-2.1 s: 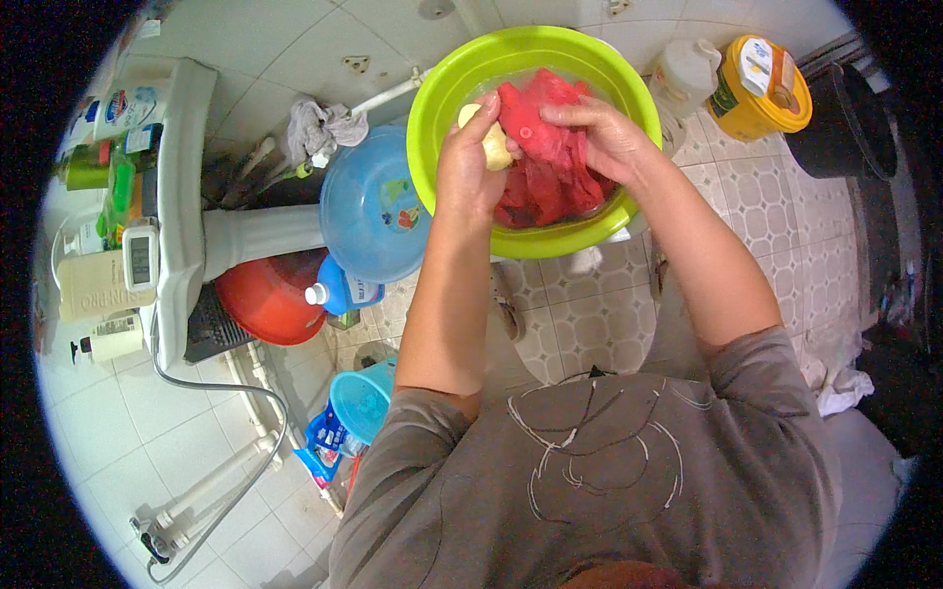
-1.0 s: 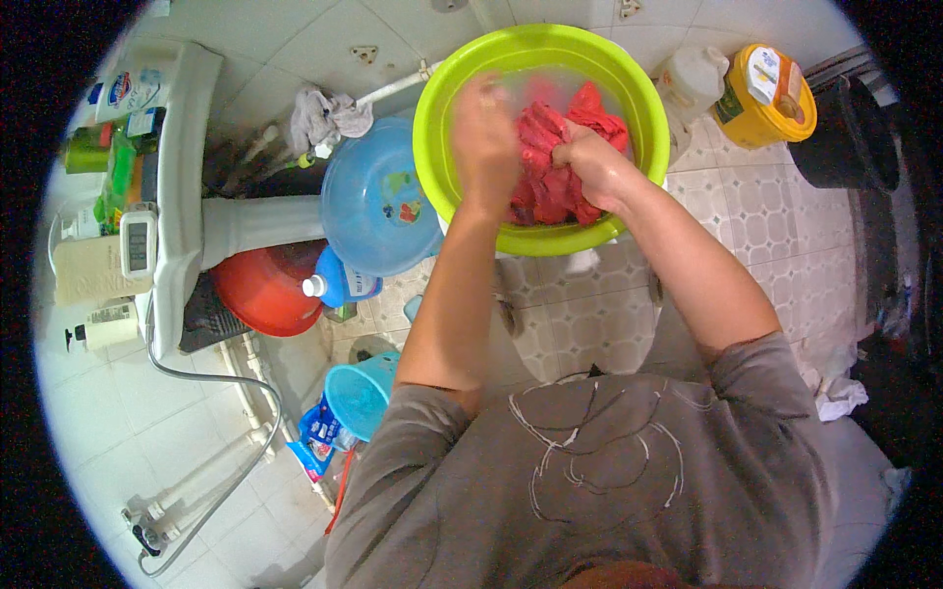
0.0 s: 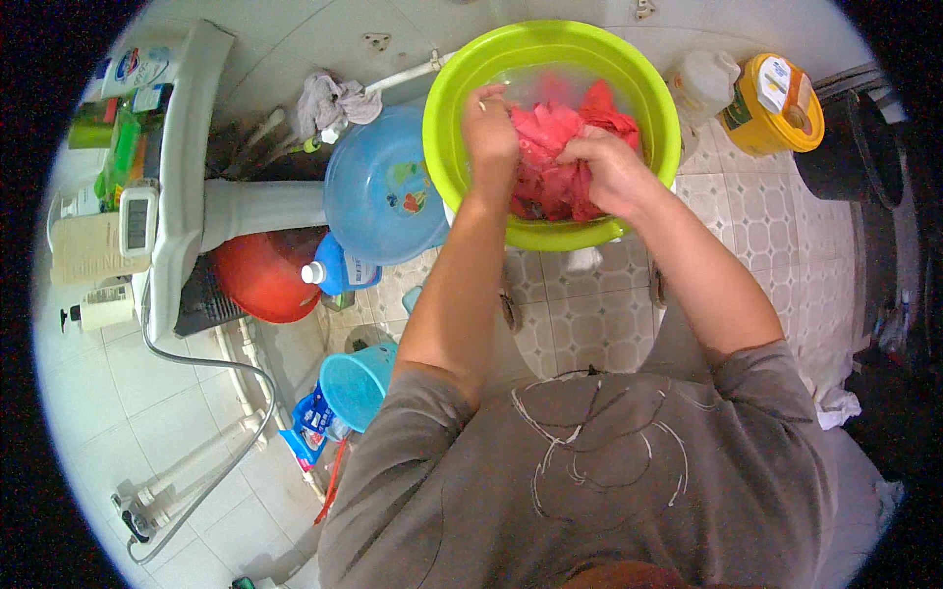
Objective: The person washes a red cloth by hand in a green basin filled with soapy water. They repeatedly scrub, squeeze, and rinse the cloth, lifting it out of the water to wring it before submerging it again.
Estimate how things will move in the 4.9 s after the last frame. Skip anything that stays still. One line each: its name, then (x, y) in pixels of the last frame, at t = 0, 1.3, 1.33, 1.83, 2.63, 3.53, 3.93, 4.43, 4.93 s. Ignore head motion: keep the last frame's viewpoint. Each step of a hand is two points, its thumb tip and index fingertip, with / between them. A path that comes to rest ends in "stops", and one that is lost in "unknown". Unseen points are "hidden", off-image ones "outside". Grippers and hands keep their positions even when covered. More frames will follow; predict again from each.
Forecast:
red cloth: (557, 159) (560, 157) (557, 154) (551, 146) (569, 133) (541, 147) (533, 154) (569, 141) (567, 150)
left hand: (495, 96)/(501, 88) (449, 300)/(447, 296) (444, 301)/(442, 296) (399, 188)/(401, 170) (514, 99)/(533, 89) (605, 145)/(596, 147) (588, 123)/(583, 127) (566, 120)/(567, 129) (588, 127)/(586, 139)
right hand: (562, 149)/(539, 122) (583, 120)/(585, 109) (582, 119)/(582, 108) (593, 99)/(569, 88) (611, 97)/(603, 91) (608, 91)/(587, 101) (578, 111)/(563, 126) (575, 125)/(565, 145) (586, 121)/(579, 133)

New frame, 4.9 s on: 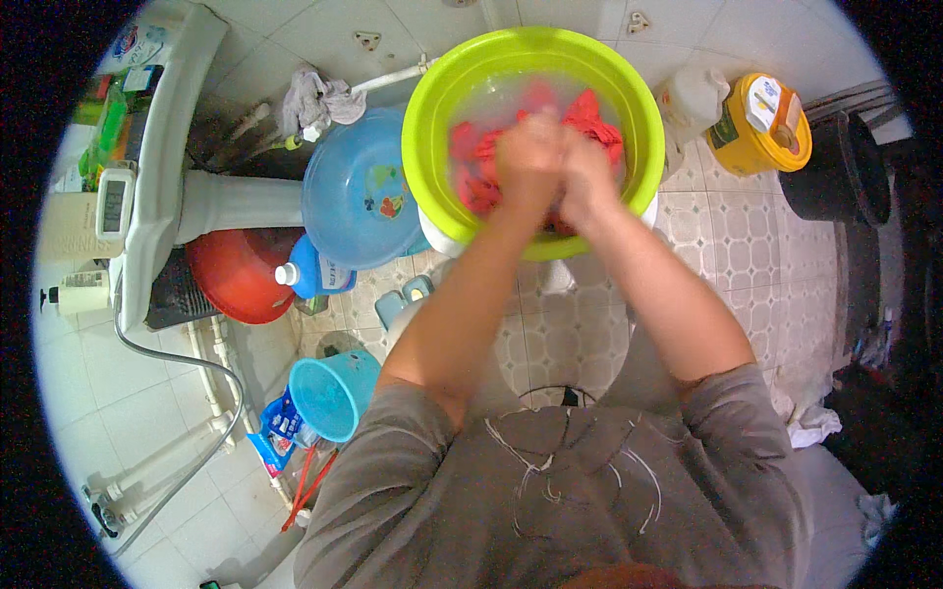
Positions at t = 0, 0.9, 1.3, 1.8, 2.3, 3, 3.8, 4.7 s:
red cloth: (545, 159) (519, 159) (547, 150) (555, 146) (514, 157) (514, 155) (544, 157) (525, 150)
left hand: (568, 135)/(565, 148) (578, 147)/(568, 152) (474, 91)/(507, 85) (517, 97)/(526, 87) (581, 147)/(568, 140) (570, 138)/(556, 154) (553, 132)/(544, 148) (443, 81)/(477, 68)
right hand: (566, 130)/(559, 141) (573, 121)/(572, 136) (585, 81)/(570, 78) (596, 71)/(582, 81) (560, 122)/(551, 123) (557, 130)/(541, 142) (552, 129)/(539, 137) (556, 95)/(528, 111)

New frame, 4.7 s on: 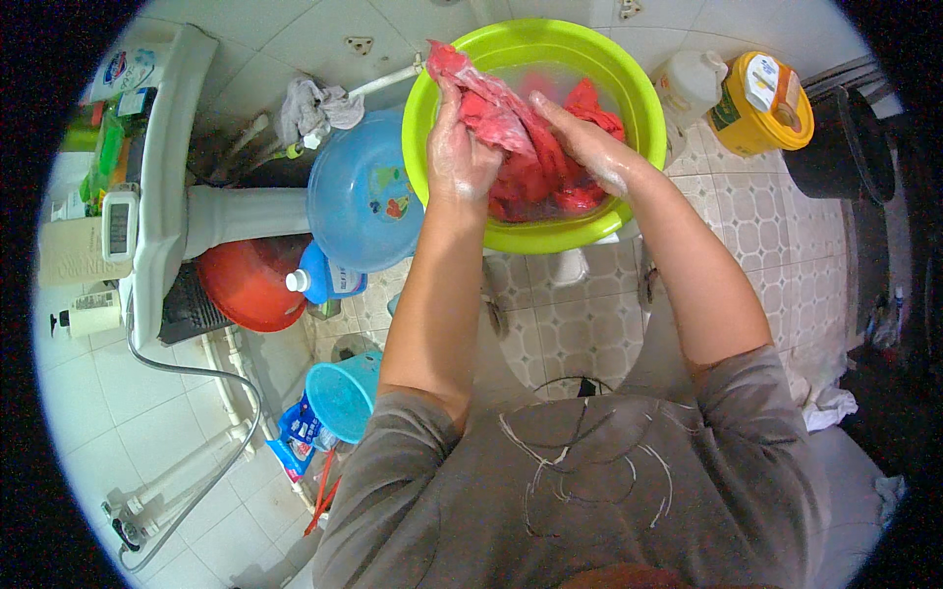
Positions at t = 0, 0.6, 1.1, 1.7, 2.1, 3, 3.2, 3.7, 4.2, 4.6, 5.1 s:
red cloth: (525, 144) (556, 146) (513, 154) (507, 153) (510, 156) (545, 149) (508, 155) (553, 136) (559, 130) (563, 130) (547, 132)
left hand: (436, 82)/(469, 66) (532, 120)/(524, 123) (587, 136)/(575, 134) (567, 132)/(555, 128) (594, 143)/(582, 148) (546, 117)/(539, 134) (575, 130)/(555, 144) (482, 90)/(487, 84) (500, 100)/(499, 86) (524, 107)/(533, 88) (468, 92)/(486, 76)
right hand: (551, 87)/(525, 106) (539, 124)/(535, 141) (563, 114)/(556, 123) (562, 112)/(551, 118) (573, 113)/(563, 123) (549, 126)/(540, 141) (555, 118)/(542, 126) (588, 75)/(580, 65) (607, 59)/(605, 54) (595, 56)/(586, 52) (590, 67)/(576, 68)

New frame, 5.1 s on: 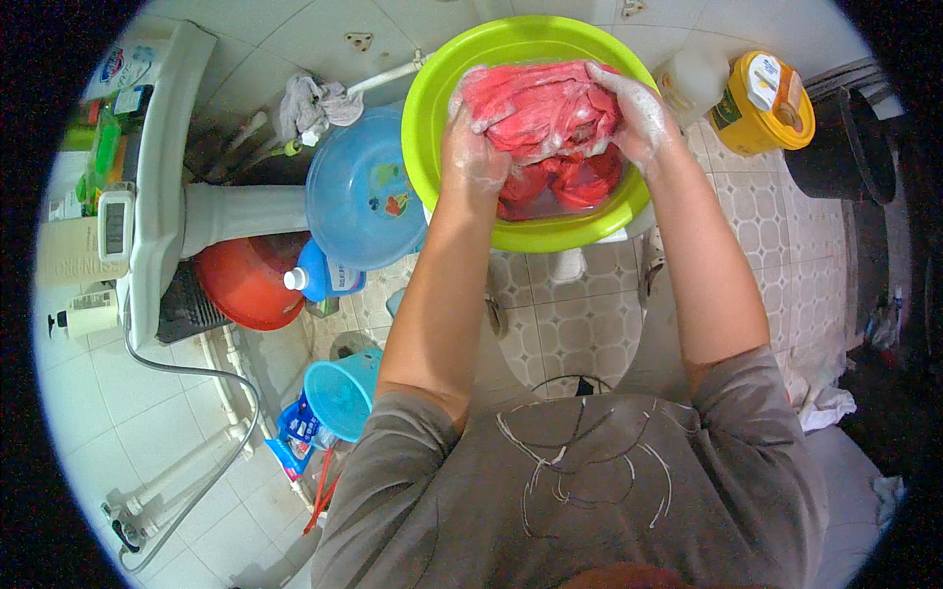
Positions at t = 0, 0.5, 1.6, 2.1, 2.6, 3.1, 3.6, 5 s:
red cloth: (551, 130) (559, 131) (518, 150) (567, 145) (508, 154) (555, 146) (513, 153) (555, 135)
left hand: (472, 88)/(490, 72) (498, 87)/(516, 75) (582, 134)/(570, 136) (541, 119)/(530, 121) (576, 131)/(557, 138) (542, 119)/(532, 134) (575, 130)/(567, 134) (487, 81)/(528, 75)
right hand: (595, 65)/(581, 66) (596, 64)/(582, 64) (581, 97)/(563, 106) (550, 124)/(531, 132) (565, 109)/(551, 124) (551, 121)/(537, 131) (565, 112)/(555, 124) (583, 69)/(568, 67)

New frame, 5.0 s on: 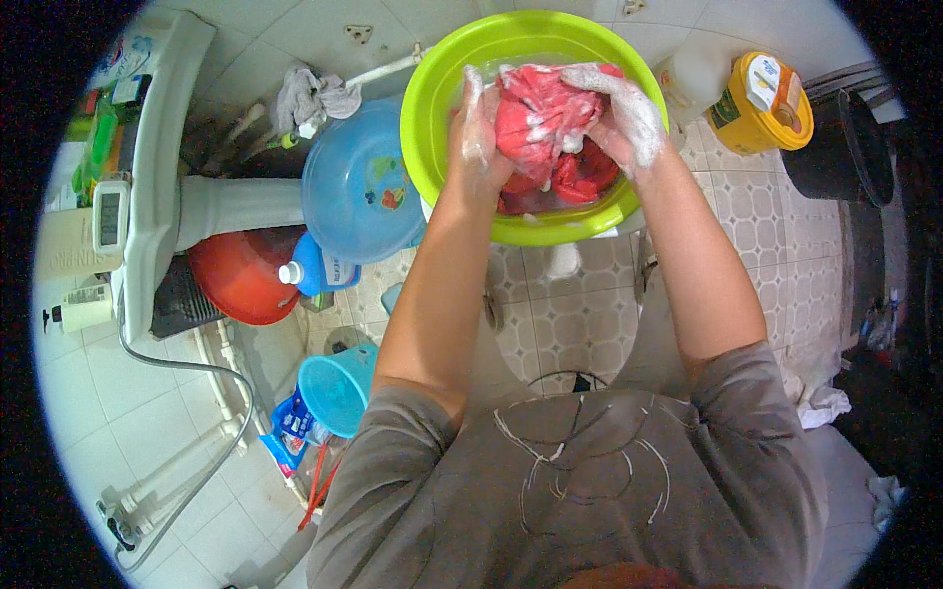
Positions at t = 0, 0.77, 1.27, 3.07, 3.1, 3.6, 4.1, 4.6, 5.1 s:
red cloth: (551, 130) (570, 125) (562, 128) (540, 145) (541, 139) (565, 109) (557, 125) (574, 120) (542, 142)
left hand: (483, 75)/(524, 69) (543, 134)/(548, 79) (507, 89)/(514, 82) (512, 95)/(512, 106) (502, 90)/(507, 99) (510, 80)/(543, 70) (519, 92)/(531, 81) (550, 126)/(550, 116) (557, 122)/(547, 120)
right hand: (580, 64)/(564, 62) (612, 56)/(596, 54) (620, 56)/(602, 53) (562, 90)/(541, 93) (569, 79)/(548, 85) (595, 78)/(586, 62) (579, 64)/(557, 65) (614, 43)/(602, 41) (569, 102)/(550, 115)

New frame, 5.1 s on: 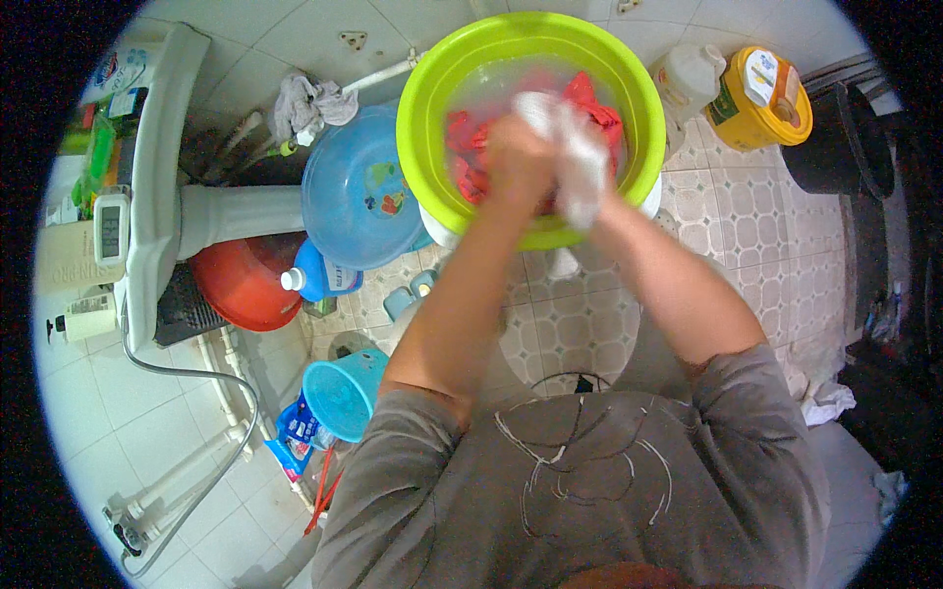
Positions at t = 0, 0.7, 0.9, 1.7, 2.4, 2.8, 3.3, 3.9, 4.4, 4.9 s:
red cloth: (539, 144) (557, 142) (513, 149) (550, 141) (557, 139) (554, 142) (511, 148) (506, 148) (551, 139) (505, 145)
left hand: (554, 124)/(544, 121) (524, 110)/(521, 125) (578, 138)/(563, 140) (531, 121)/(526, 127) (538, 130)/(522, 119) (536, 122)/(529, 127) (602, 150)/(588, 161) (577, 130)/(570, 138) (541, 130)/(528, 134) (579, 130)/(563, 137)
right hand: (565, 103)/(547, 117) (529, 133)/(522, 151) (566, 106)/(556, 118) (542, 127)/(530, 141) (532, 129)/(528, 144) (542, 127)/(533, 136) (591, 107)/(586, 119) (553, 106)/(554, 121) (540, 129)/(531, 141) (544, 122)/(537, 127)

